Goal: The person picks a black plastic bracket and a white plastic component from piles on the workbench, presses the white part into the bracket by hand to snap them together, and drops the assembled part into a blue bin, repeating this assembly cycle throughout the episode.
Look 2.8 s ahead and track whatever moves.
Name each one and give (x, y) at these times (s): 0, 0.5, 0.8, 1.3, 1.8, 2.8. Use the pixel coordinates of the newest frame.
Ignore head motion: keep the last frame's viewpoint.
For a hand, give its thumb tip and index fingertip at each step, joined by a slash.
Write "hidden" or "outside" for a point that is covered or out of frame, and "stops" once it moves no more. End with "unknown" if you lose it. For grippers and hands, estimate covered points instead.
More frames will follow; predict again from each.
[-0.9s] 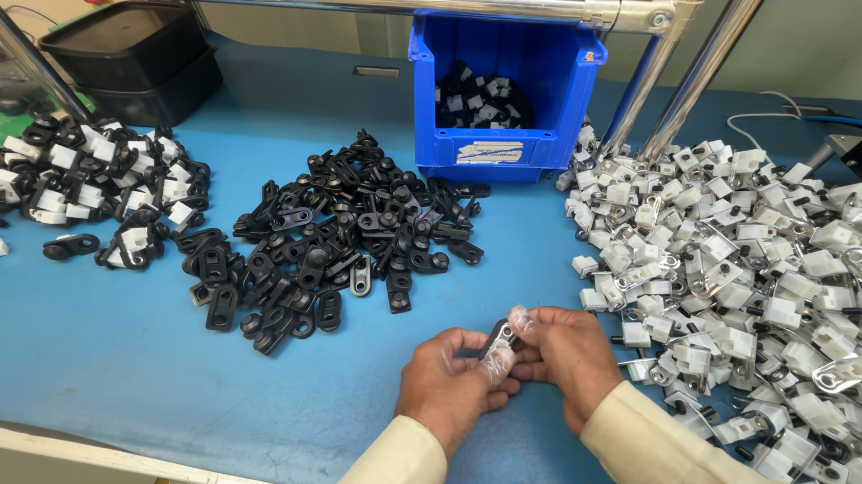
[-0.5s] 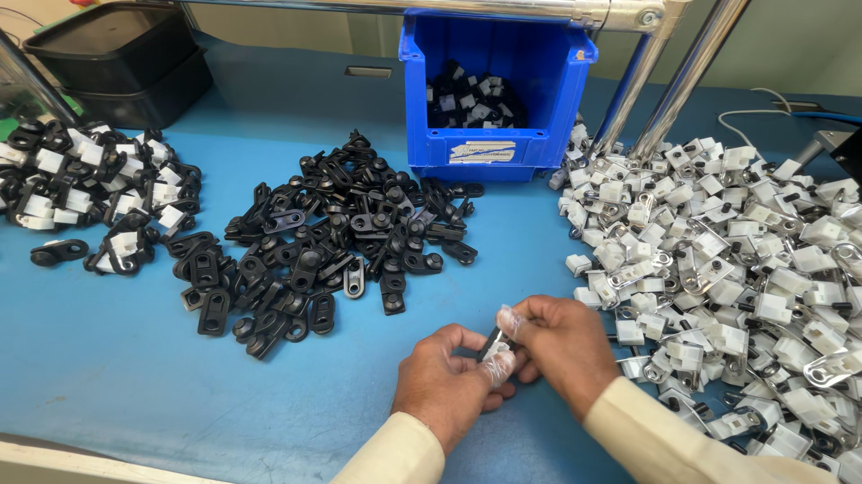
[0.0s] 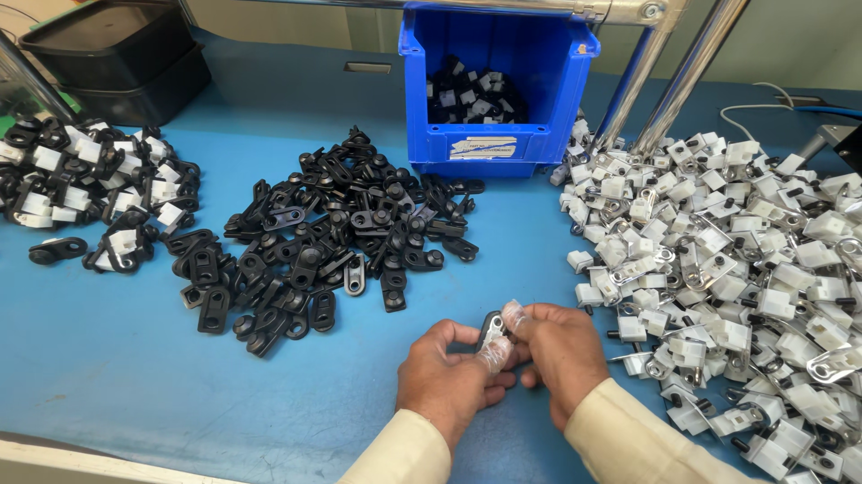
black bracket with white insert: (493, 336) (486, 340) (492, 353) (489, 203) hidden hidden
black plastic bracket: (426, 259) (426, 259) (426, 259) (426, 259) (417, 257) (476, 314)
white plastic component: hidden hidden hidden hidden (586, 274) (527, 308)
left hand: (501, 337)/(488, 343) (490, 337)/(487, 344) (504, 380)/(476, 338) (392, 352)/(405, 337) (403, 269)/(404, 239) (434, 315)/(455, 301)
right hand: (509, 312)/(502, 331) (525, 380)/(506, 342) (515, 338)/(498, 332) (511, 200)/(499, 189) (593, 271)/(588, 255) (516, 309)/(526, 283)

